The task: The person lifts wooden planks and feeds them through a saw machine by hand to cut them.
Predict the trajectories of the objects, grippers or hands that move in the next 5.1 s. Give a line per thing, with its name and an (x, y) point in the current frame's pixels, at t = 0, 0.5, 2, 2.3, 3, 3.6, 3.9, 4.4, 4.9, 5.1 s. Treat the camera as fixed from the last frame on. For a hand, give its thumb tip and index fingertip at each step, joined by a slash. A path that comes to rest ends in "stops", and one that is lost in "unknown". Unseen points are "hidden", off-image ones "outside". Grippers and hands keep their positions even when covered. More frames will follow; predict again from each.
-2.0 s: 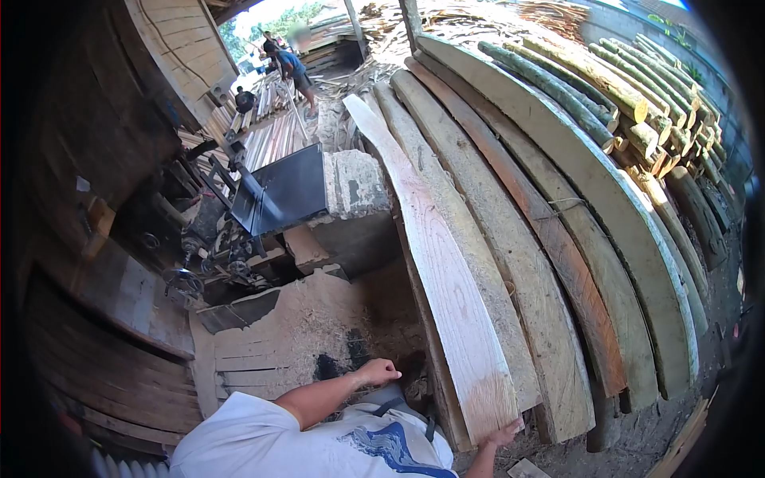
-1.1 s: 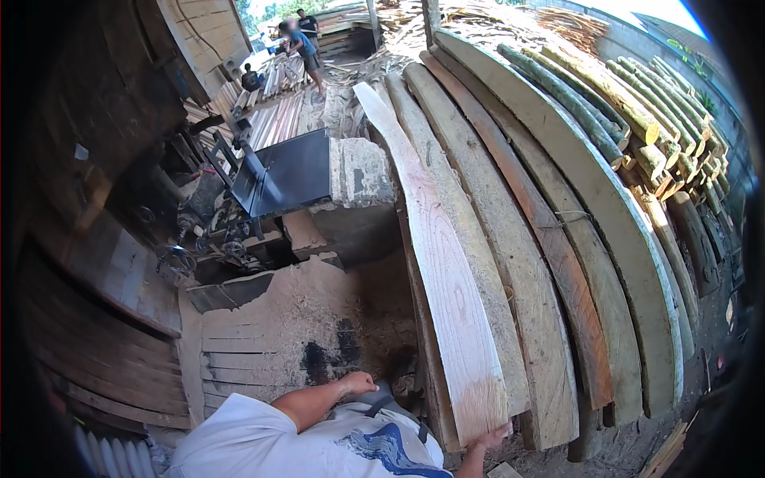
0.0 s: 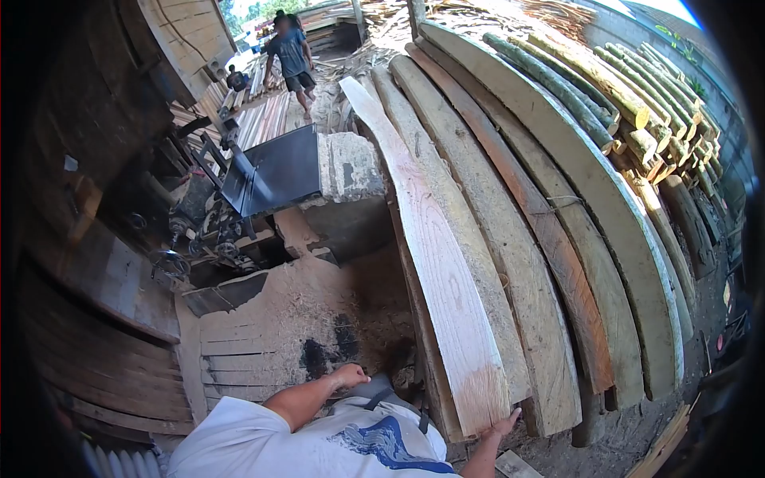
long pale wooden plank with a reddish patch: (435, 249) (433, 239) hidden (288, 207) (304, 208) (275, 216) (270, 248) (231, 349) (270, 447) outside

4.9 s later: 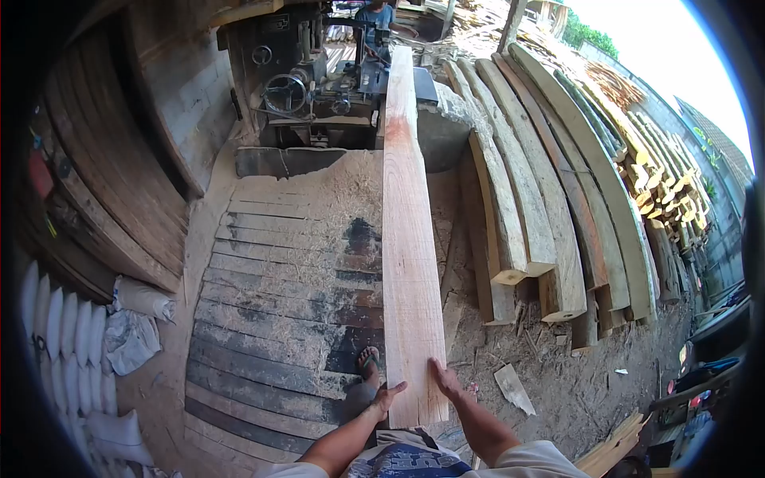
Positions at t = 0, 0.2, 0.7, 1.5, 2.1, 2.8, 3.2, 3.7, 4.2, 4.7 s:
long pale wooden plank with a reddish patch: (406, 203) (410, 256) (386, 390) outside outside (367, 460) (371, 421) (365, 382) (373, 275) (378, 192)
left hand: (404, 383)/(402, 383) (406, 443)/(405, 441) outside outside outside outside outside outside (367, 477)/(361, 473) (370, 381)/(365, 385)
right hand: (432, 361)/(433, 365) (432, 425)/(434, 419) outside outside outside outside outside outside (402, 465)/(404, 455) (405, 362)/(405, 358)

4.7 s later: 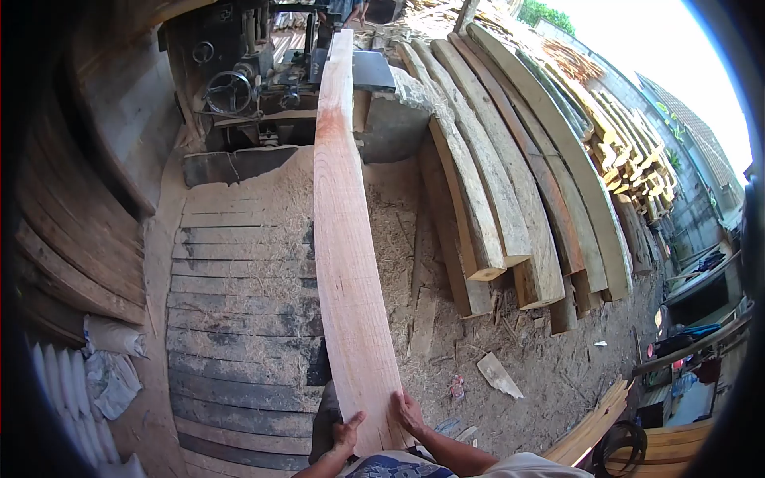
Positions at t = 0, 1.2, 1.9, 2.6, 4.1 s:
long pale wooden plank with a reddish patch: (342, 206) (336, 79) (340, 63) (341, 51) (361, 101)
left hand: (364, 414)/(359, 416) (337, 129)/(331, 149) (317, 97)/(314, 109) (305, 136)/(303, 146) (350, 106)/(357, 121)
right hand: (397, 392)/(396, 383) (358, 126)/(357, 134) (354, 78)/(355, 84) (356, 68)/(357, 69) (392, 156)/(392, 175)

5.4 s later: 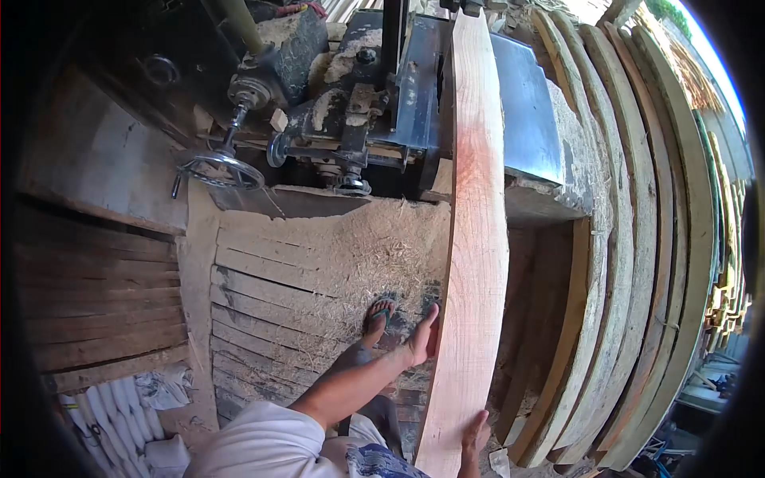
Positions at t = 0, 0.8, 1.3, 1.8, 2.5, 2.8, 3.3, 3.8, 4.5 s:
long pale wooden plank with a reddish patch: (478, 221) (477, 180) (477, 180) (477, 180) (476, 314) (454, 418) outside outside outside
small metal fence adjustment knob: (351, 188) (339, 175) (342, 187) (347, 181) (340, 191) (340, 191) (340, 191) (340, 191) hidden
left hand: (428, 298)/(450, 311) (352, 175)/(341, 178) (330, 174)/(330, 177) (342, 162)/(337, 149) (358, 446)/(351, 440) outside outside outside outside
right hand: (486, 412)/(472, 427) (378, 150)/(388, 151) (343, 179)/(353, 191) (340, 181)/(357, 186) outside outside outside outside outside

